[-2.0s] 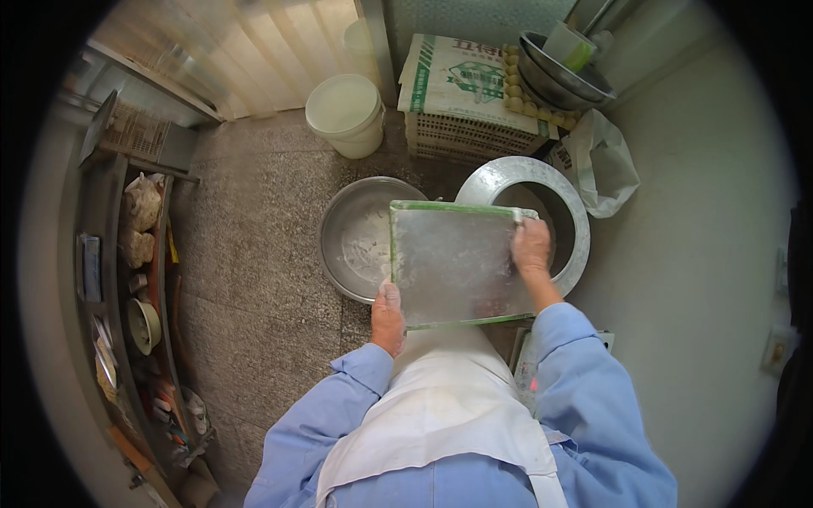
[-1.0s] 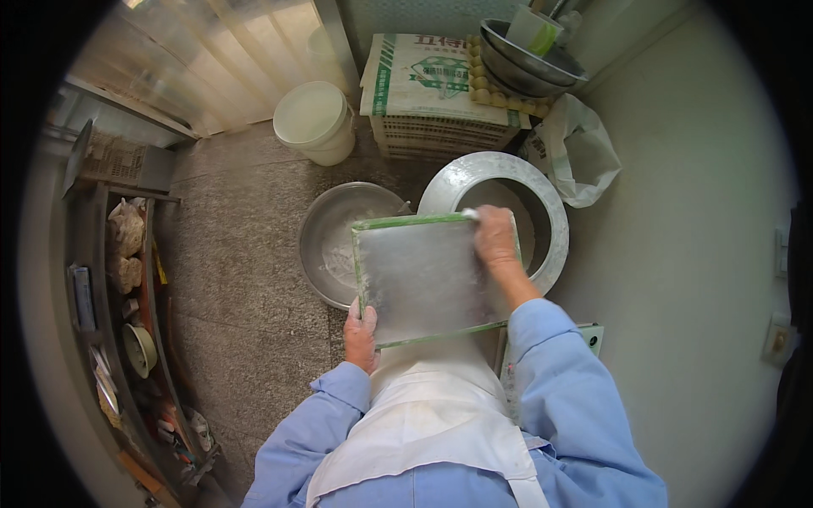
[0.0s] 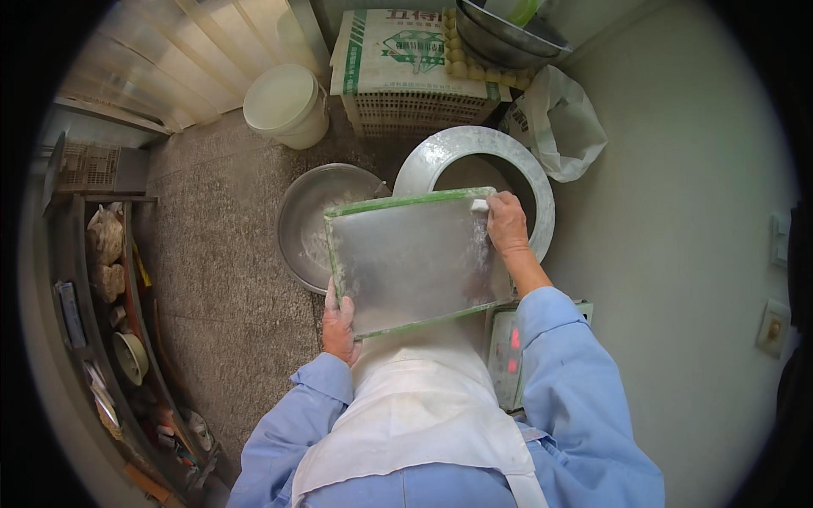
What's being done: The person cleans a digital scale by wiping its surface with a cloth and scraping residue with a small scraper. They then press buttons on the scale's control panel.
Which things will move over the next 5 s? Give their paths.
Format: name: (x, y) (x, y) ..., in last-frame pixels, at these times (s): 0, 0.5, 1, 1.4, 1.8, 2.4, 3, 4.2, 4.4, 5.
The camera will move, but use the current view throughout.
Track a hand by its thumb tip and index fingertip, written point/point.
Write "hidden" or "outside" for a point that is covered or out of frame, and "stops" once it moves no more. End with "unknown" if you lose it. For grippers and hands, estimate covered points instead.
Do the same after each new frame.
green-rimmed metal scale tray: (417, 263) (417, 263) (423, 258) (428, 257) (428, 262) (450, 261) (494, 357) (543, 382) (551, 371) (545, 362)
small crumpled white cloth: (480, 204) (479, 208) (374, 228) (384, 316) (544, 248) (551, 376) (559, 422) (494, 448) (494, 449) (489, 444)
left hand: (349, 298)/(337, 275) (351, 298)/(339, 276) (322, 295)/(350, 272) (334, 295)/(361, 280) (357, 295)/(367, 286) (361, 277)/(371, 271) (427, 338)/(431, 328) (511, 361)/(520, 342) (517, 351)/(526, 332) (522, 333)/(533, 320)
right hand: (494, 212)/(488, 205) (492, 214)/(490, 211) (393, 234)/(389, 231) (399, 334)/(388, 329) (553, 253)/(550, 248) (566, 360)/(565, 355) (546, 406)/(574, 387) (519, 431)/(518, 427) (520, 432)/(515, 425) (509, 428)/(503, 417)

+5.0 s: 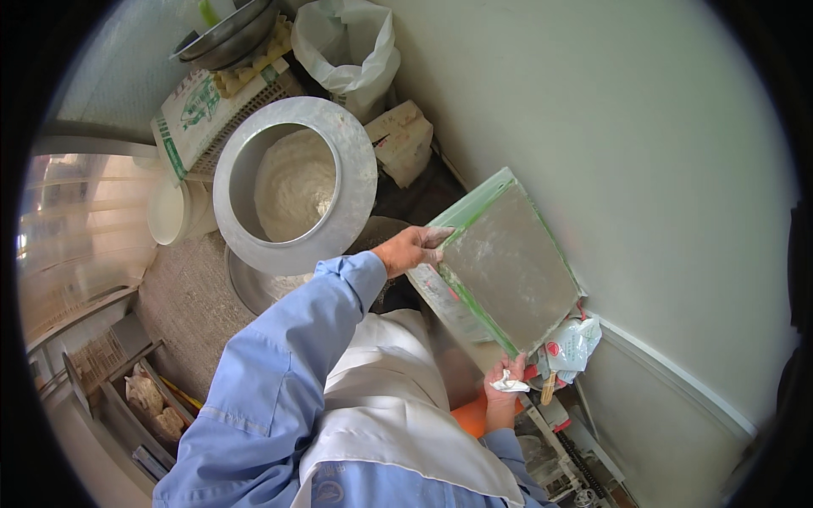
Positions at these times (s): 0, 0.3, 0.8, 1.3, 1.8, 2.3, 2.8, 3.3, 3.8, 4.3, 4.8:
green-rimmed metal scale tray: (508, 267) (505, 261) (502, 263) (510, 260) (505, 263) (511, 259) (561, 251) (555, 234) (530, 260) (519, 253) (515, 254)
small crumpled white cloth: (509, 384) (498, 378) (503, 374) (517, 366) (514, 372) (523, 383) (546, 366) (567, 344) (576, 348) (545, 362) (541, 362)
left hand: (441, 258)/(453, 235) (437, 236)/(445, 218) (436, 235)/(445, 219) (448, 227)/(458, 214) (443, 227)/(451, 216) (428, 243)/(440, 229) (409, 242)/(420, 222) (416, 264)/(426, 241) (457, 235)/(466, 209) (458, 226)/(453, 208) (452, 230)/(447, 211)
right hand: (526, 355)/(509, 347) (504, 345)/(490, 350) (514, 347)/(525, 341) (524, 342)/(536, 334) (520, 346)/(534, 337) (530, 349)/(545, 339) (554, 333)/(558, 327) (567, 315)/(566, 318) (569, 316)/(568, 316) (534, 329)/(550, 311) (532, 329)/(553, 310)

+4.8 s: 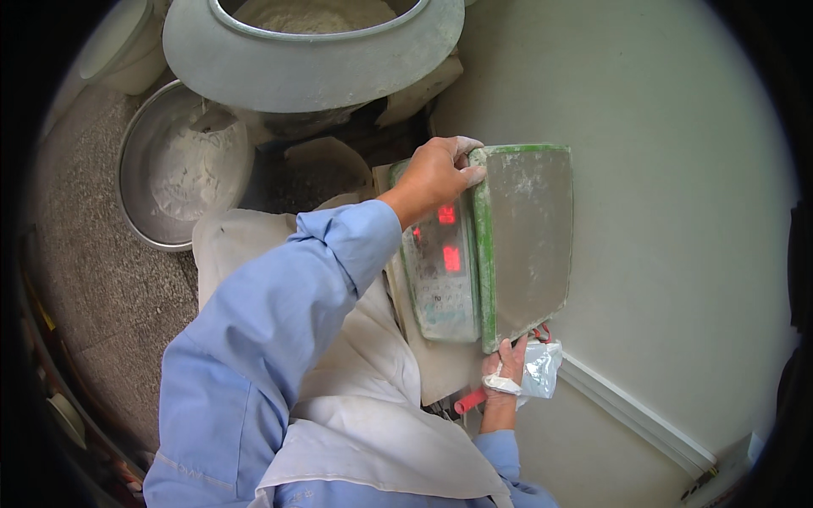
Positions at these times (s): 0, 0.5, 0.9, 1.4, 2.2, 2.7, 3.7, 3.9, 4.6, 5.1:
small crumpled white cloth: (502, 384) (499, 377) (492, 379) (493, 369) (503, 307) (477, 286) (342, 300) (351, 306) (446, 164) (448, 153)
left hand: (483, 172)/(480, 150) (476, 156)/(478, 141) (458, 157)/(461, 130) (391, 188)/(385, 166) (319, 236)/(314, 207) (303, 235)/(298, 208) (330, 289)/(336, 288) (336, 292)/(340, 285) (296, 273)/(290, 253) (284, 263)/(279, 244)
right hand: (505, 341)/(523, 325) (508, 333)/(512, 323) (499, 333)/(499, 333) (503, 325)/(503, 325) (501, 254)/(525, 224) (476, 241)/(492, 197) (368, 306)/(364, 288) (365, 320)/(360, 294) (463, 166)/(464, 158) (434, 164)/(441, 160)

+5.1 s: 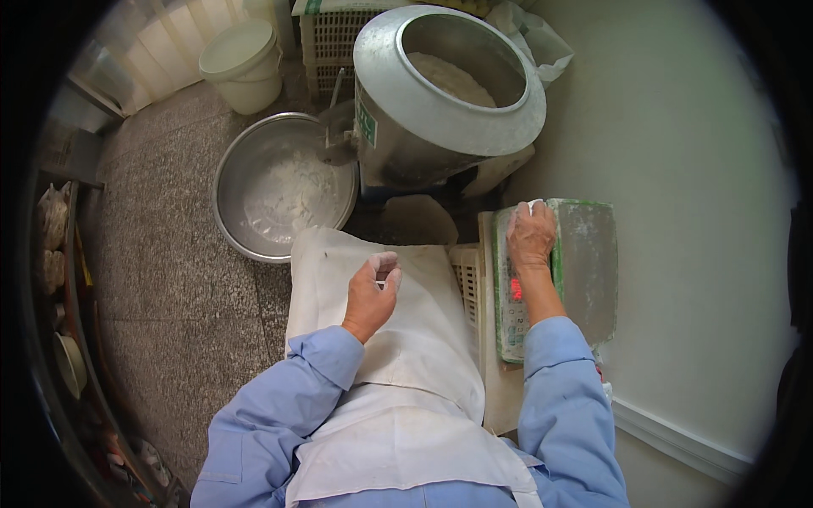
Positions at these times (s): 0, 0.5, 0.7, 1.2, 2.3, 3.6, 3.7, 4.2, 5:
small crumpled white cloth: (527, 208) (510, 250) (514, 280) (533, 214) (524, 318) (527, 351) (531, 345) (525, 296) (514, 273)
left hand: (398, 272)/(394, 258) (398, 274)/(395, 261) (400, 277)/(395, 263) (397, 276)/(394, 262) (406, 279)/(404, 268) stops
right hand: (517, 216)/(522, 213) (500, 271)/(500, 271) (505, 298)/(505, 296) (536, 228)/(534, 225) (529, 325)/(527, 323) (532, 365)/(528, 350) (538, 359)/(534, 343) (527, 314)/(525, 298) (520, 285)/(515, 274)

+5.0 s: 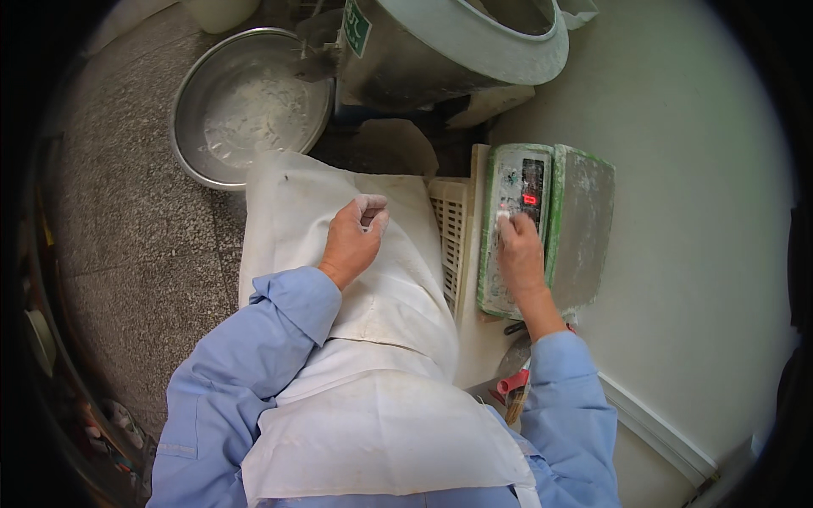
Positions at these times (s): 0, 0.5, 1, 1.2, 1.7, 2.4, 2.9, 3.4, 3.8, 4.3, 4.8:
small crumpled white cloth: (503, 217) (506, 210) (505, 216) (506, 244) (517, 152) (510, 151) (494, 310) (513, 198) (507, 199) (496, 189) (487, 270)
right hand: (508, 232)/(505, 219) (508, 228)/(507, 215) (505, 233)/(504, 221) (504, 256)/(504, 245) (521, 163)/(516, 154) (519, 163)/(510, 152) (498, 328)/(492, 315) (522, 213)/(514, 205) (513, 218)/(508, 211) (507, 197)/(501, 193) (497, 277)/(489, 270)

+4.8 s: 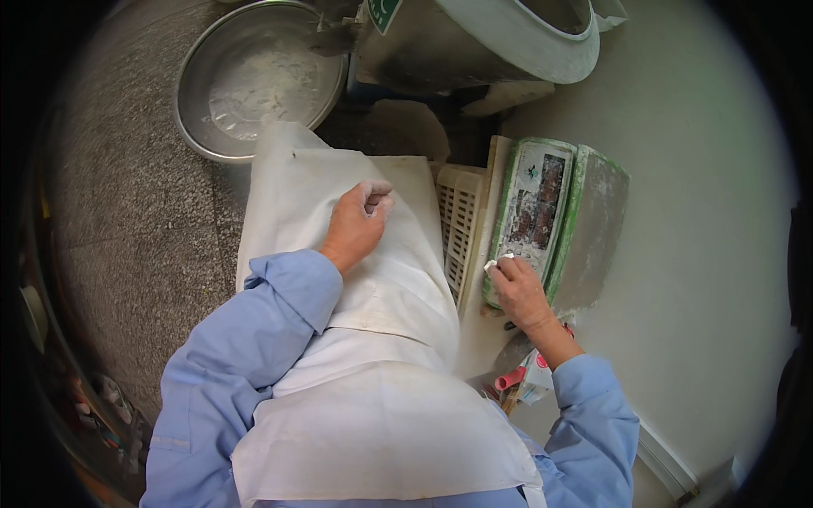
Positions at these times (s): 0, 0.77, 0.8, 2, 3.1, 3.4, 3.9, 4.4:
small crumpled white cloth: (494, 264) (495, 319) (498, 314) (514, 297) (498, 260) (488, 288) (488, 275) (484, 331)
left hand: (387, 201)/(387, 191) (401, 206)/(400, 196) (402, 206)/(400, 196) (407, 217)/(405, 206) (404, 216)/(403, 205) (406, 218)/(403, 206) (410, 222)/(403, 205) (414, 223)/(409, 209)
right hand: (503, 272)/(497, 265) (509, 315)/(499, 309) (515, 312)/(505, 306) (503, 311)/(506, 301) (498, 269)/(500, 269) (488, 298)/(491, 297) (491, 285)/(494, 284) (495, 325)/(491, 320)

